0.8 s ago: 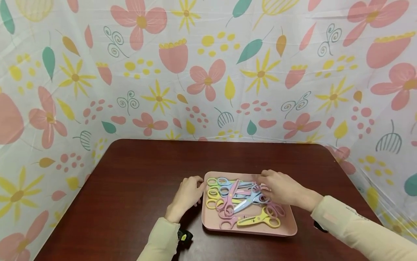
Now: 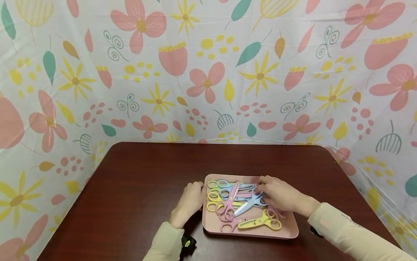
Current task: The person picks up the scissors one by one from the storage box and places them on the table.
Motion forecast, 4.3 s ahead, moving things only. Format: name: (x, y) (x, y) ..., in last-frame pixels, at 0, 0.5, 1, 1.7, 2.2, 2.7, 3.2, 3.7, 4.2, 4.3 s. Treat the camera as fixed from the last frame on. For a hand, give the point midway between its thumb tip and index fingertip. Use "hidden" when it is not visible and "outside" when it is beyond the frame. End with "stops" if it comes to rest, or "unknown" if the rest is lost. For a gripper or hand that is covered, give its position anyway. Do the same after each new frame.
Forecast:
light blue scissors: (249, 204) (250, 204) (253, 202) (256, 174) (267, 159) (277, 155) (283, 156) stops
right hand: (265, 197) (264, 196) (270, 197) (274, 181) (283, 167) (289, 166) stops

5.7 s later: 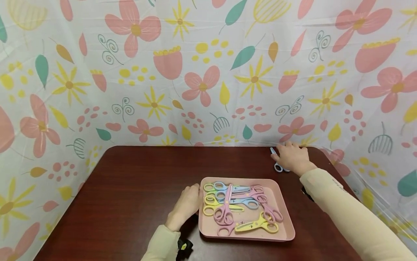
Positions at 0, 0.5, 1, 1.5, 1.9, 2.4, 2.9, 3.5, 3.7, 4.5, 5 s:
pink scissors: (249, 194) (249, 194) (249, 194) (249, 194) (249, 194) (249, 195) (248, 196) (249, 195) (250, 195) (254, 176) (258, 166)
right hand: (281, 152) (274, 156) (264, 175) (261, 190) (264, 194) (266, 197) (266, 199) (269, 195) (270, 192) (272, 179) (276, 173)

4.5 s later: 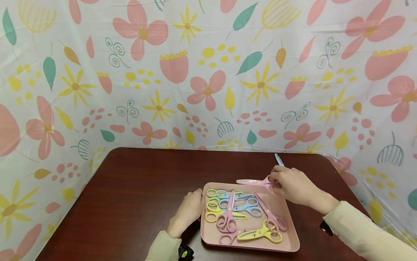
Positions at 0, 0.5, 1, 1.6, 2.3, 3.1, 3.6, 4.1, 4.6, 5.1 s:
pink scissors: (259, 183) (263, 173) (268, 164) (266, 162) (266, 163) (266, 165) stops
right hand: (277, 187) (280, 180) (282, 172) (279, 169) (276, 168) (275, 169) (274, 171) (274, 169) (274, 170) (275, 167)

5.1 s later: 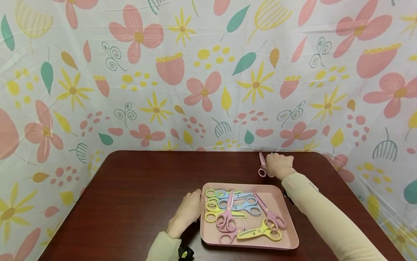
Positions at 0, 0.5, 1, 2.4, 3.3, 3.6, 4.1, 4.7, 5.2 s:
right hand: (273, 165) (275, 161) (272, 170) (280, 218) (279, 234) (276, 228) (281, 222) (280, 222) (283, 220)

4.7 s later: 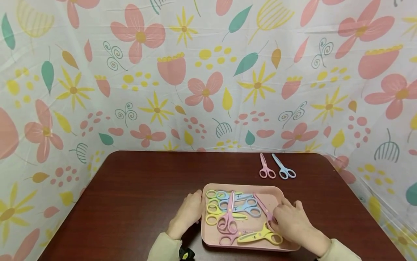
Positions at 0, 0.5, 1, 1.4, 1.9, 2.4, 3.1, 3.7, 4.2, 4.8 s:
pink scissors: (268, 213) (268, 211) (264, 189) (254, 173) (249, 166) (250, 163) (248, 161) (246, 165) stops
right hand: (281, 223) (284, 221) (279, 200) (268, 184) (260, 174) (260, 169) (256, 166) (254, 172) (256, 171) (259, 166)

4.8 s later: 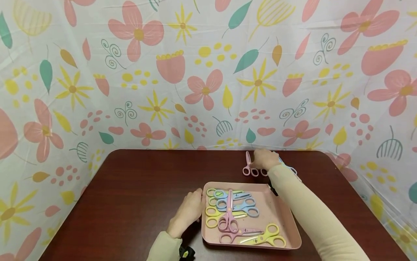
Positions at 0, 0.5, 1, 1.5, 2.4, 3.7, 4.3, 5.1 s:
yellow scissors: (265, 238) (265, 238) (265, 238) (265, 238) (264, 238) (264, 236) (263, 209) (246, 175)
right hand: (260, 165) (262, 162) (254, 175) (262, 198) (282, 239) (287, 236) (283, 214) (265, 182)

